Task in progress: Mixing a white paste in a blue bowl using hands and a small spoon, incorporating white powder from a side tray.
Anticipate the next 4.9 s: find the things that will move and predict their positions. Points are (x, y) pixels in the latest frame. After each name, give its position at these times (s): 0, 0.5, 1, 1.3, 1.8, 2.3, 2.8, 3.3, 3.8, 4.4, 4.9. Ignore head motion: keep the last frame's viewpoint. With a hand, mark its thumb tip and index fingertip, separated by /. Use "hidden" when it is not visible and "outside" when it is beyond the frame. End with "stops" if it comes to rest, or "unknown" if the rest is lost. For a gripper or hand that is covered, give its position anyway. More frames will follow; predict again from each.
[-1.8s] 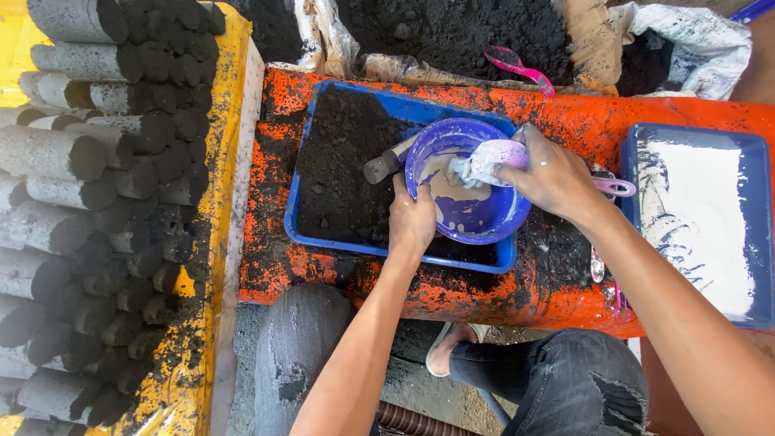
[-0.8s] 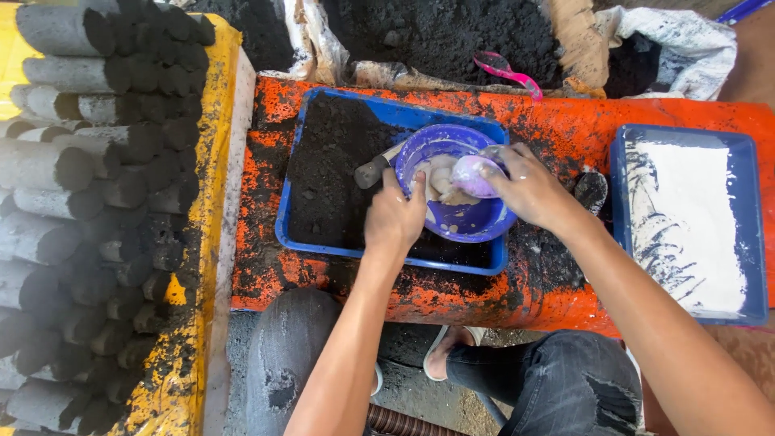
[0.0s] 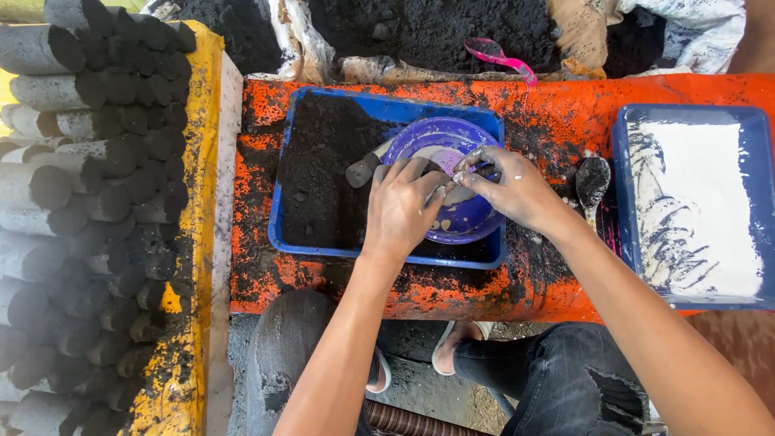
left hand: (442, 192)/(442, 182) (442, 192)/(440, 178) (468, 194)/(464, 184) (442, 185)/(439, 180) (471, 188)/(461, 179) (457, 178)/(456, 178) (449, 172)/(445, 175) (453, 172)/(437, 187) (453, 188)/(450, 193) (439, 186)/(448, 188) (475, 199)/(476, 165)
right hand: (458, 183)/(463, 170) (468, 176)/(481, 155) (477, 195)/(468, 162) (467, 178)/(469, 157) (465, 183)/(486, 166) (468, 182)/(476, 175) (461, 178)/(454, 159) (474, 173)/(469, 172) (484, 179)/(478, 176) (473, 188)/(471, 180) (487, 146)/(469, 131)

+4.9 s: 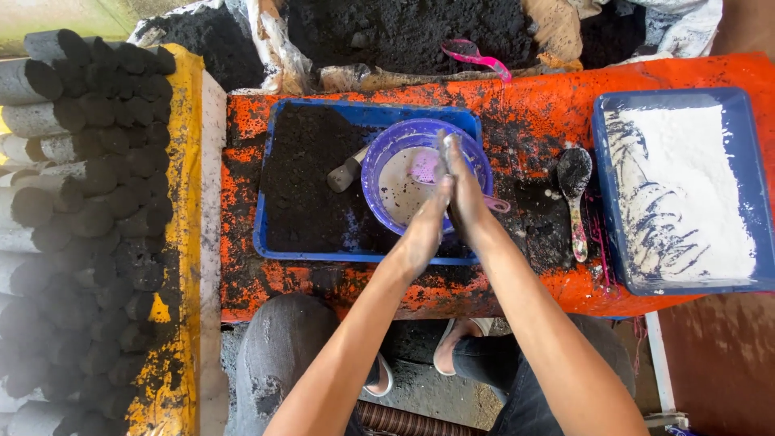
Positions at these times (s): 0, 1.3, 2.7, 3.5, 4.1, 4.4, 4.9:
round purple-blue plastic bowl: (426, 177) (426, 177) (426, 177) (427, 181) (421, 186) (420, 188) (428, 195)
lilac plastic rice spoon: (457, 184) (457, 184) (457, 184) (458, 185) (489, 182) (434, 200) (456, 206)
left hand: (447, 197)/(447, 163) (471, 178)/(471, 150) (507, 194)/(483, 159) (382, 190)/(368, 169) (383, 161)/(374, 157) (366, 150)/(354, 155) (384, 156)/(373, 161)
right hand: (450, 145)/(439, 131) (430, 182)/(428, 166) (472, 141)/(466, 150) (460, 195)/(448, 164) (475, 180)/(467, 155) (432, 197)/(408, 192) (437, 205)/(437, 201)

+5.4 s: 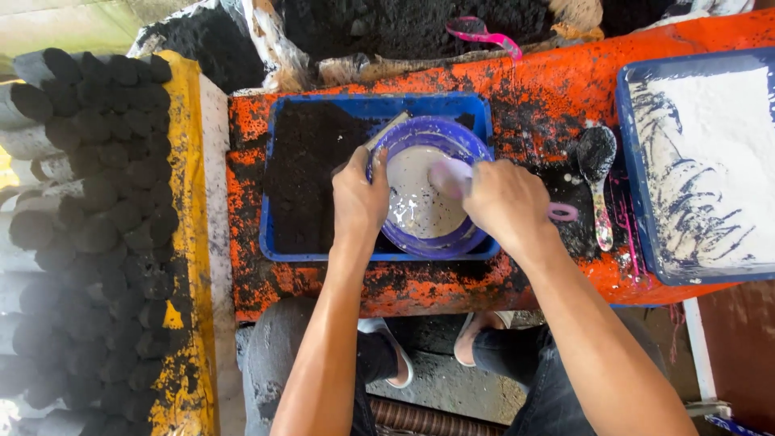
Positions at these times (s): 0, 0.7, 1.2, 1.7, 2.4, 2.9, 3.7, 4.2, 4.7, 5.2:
lilac plastic rice spoon: (499, 194) (489, 181) (441, 200) (503, 171) (481, 177) (445, 184) (483, 155) (493, 135) (507, 154) (508, 171)
left hand: (387, 149)/(379, 153) (385, 162)/(373, 153) (371, 167)/(363, 166) (381, 163)/(377, 166) (374, 156)/(375, 166) (370, 158)/(374, 169) (388, 157)/(380, 158) (389, 159)/(382, 161) stops
right hand: (468, 200)/(477, 199) (469, 167)/(471, 148) (422, 211)/(420, 201) (476, 174)/(474, 166) (452, 171)/(460, 166) (425, 187)/(425, 178) (467, 156)/(452, 141) (486, 156)/(472, 149) (482, 176)/(496, 185) (483, 189)/(493, 195)

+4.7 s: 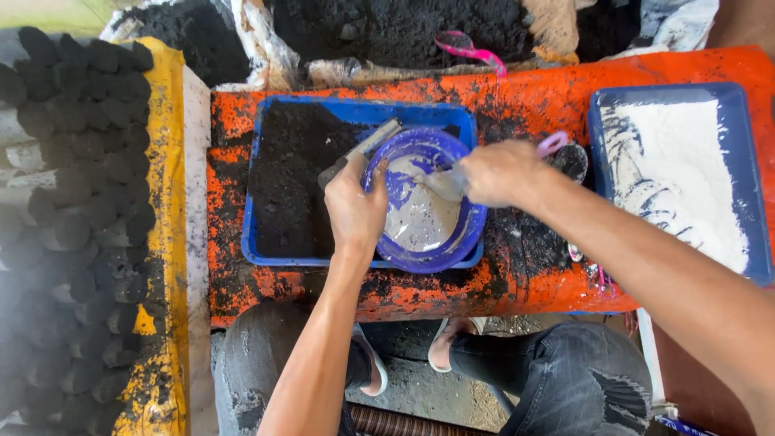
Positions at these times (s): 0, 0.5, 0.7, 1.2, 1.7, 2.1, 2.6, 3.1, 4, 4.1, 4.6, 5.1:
lilac plastic rice spoon: (496, 166) (498, 182) (495, 188) (492, 207) (483, 224) (476, 230) (434, 228) (521, 165) (545, 165) (540, 169) (538, 167) (530, 160)
left hand: (385, 163)/(376, 169) (382, 163)/(375, 172) (382, 162)/(373, 169) (382, 162)/(371, 162) (379, 162)/(368, 158) (380, 160)/(370, 159) (370, 161)/(361, 160) (370, 162)/(354, 158) (367, 162)/(353, 157) (368, 164)/(356, 159) (370, 166)/(366, 167) (366, 177)/(356, 170)
right hand: (471, 186)/(484, 195) (472, 198)/(481, 204) (467, 204)/(475, 207) (459, 217)/(464, 224) (460, 229)/(461, 234) (445, 231)/(446, 239) (402, 205)/(401, 212) (500, 171)/(471, 143) (481, 176)/(496, 131) (481, 178)/(508, 146) (483, 189)/(517, 148) (506, 172)/(508, 143)

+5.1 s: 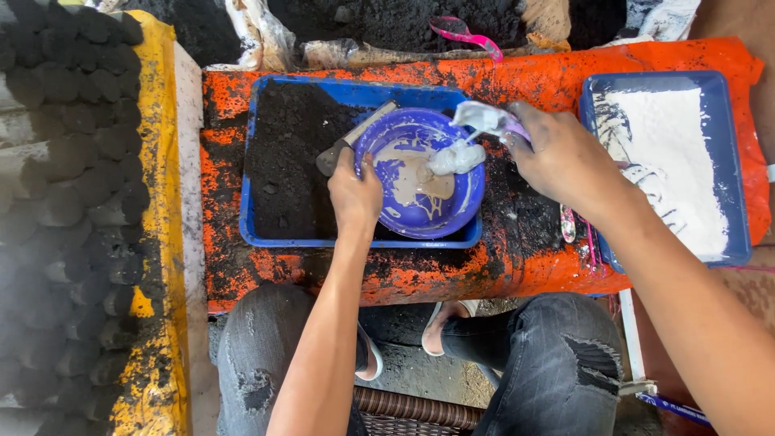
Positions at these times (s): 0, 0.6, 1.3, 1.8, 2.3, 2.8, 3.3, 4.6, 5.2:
lilac plastic rice spoon: (539, 138) (458, 179) (425, 203) stops
left hand: (369, 159)/(358, 153) (367, 164)/(352, 159) (367, 164)/(353, 160) (368, 164)/(355, 158) (369, 164)/(357, 157) (370, 165)/(360, 160) (369, 164)/(360, 159) (370, 163)/(362, 162) (378, 230)/(365, 204)
right hand: (512, 152)/(512, 125) (469, 177)/(467, 147) (499, 135)/(503, 138) (476, 155)/(480, 144) (461, 189)/(468, 160) (443, 195)/(458, 181) (457, 170)/(452, 164) (443, 178)/(442, 163) (450, 180)/(451, 184)

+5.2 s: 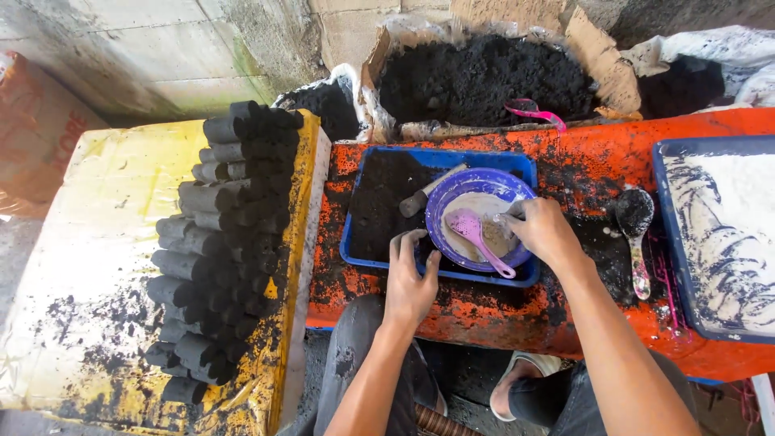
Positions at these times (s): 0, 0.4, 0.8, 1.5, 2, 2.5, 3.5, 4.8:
left hand: (433, 251)/(426, 232) (446, 249)/(439, 231) (448, 249)/(441, 233) (453, 227)/(440, 207) (439, 219)/(453, 207) (438, 226)/(454, 215) (437, 223)/(449, 221) (435, 226)/(448, 217)
right hand: (503, 224)/(506, 228) (503, 234)/(506, 210) (500, 225)/(500, 224) (494, 231)/(496, 220) (504, 237)/(499, 235) (502, 234)/(493, 211) (497, 233)/(489, 219) (486, 247)/(487, 236)

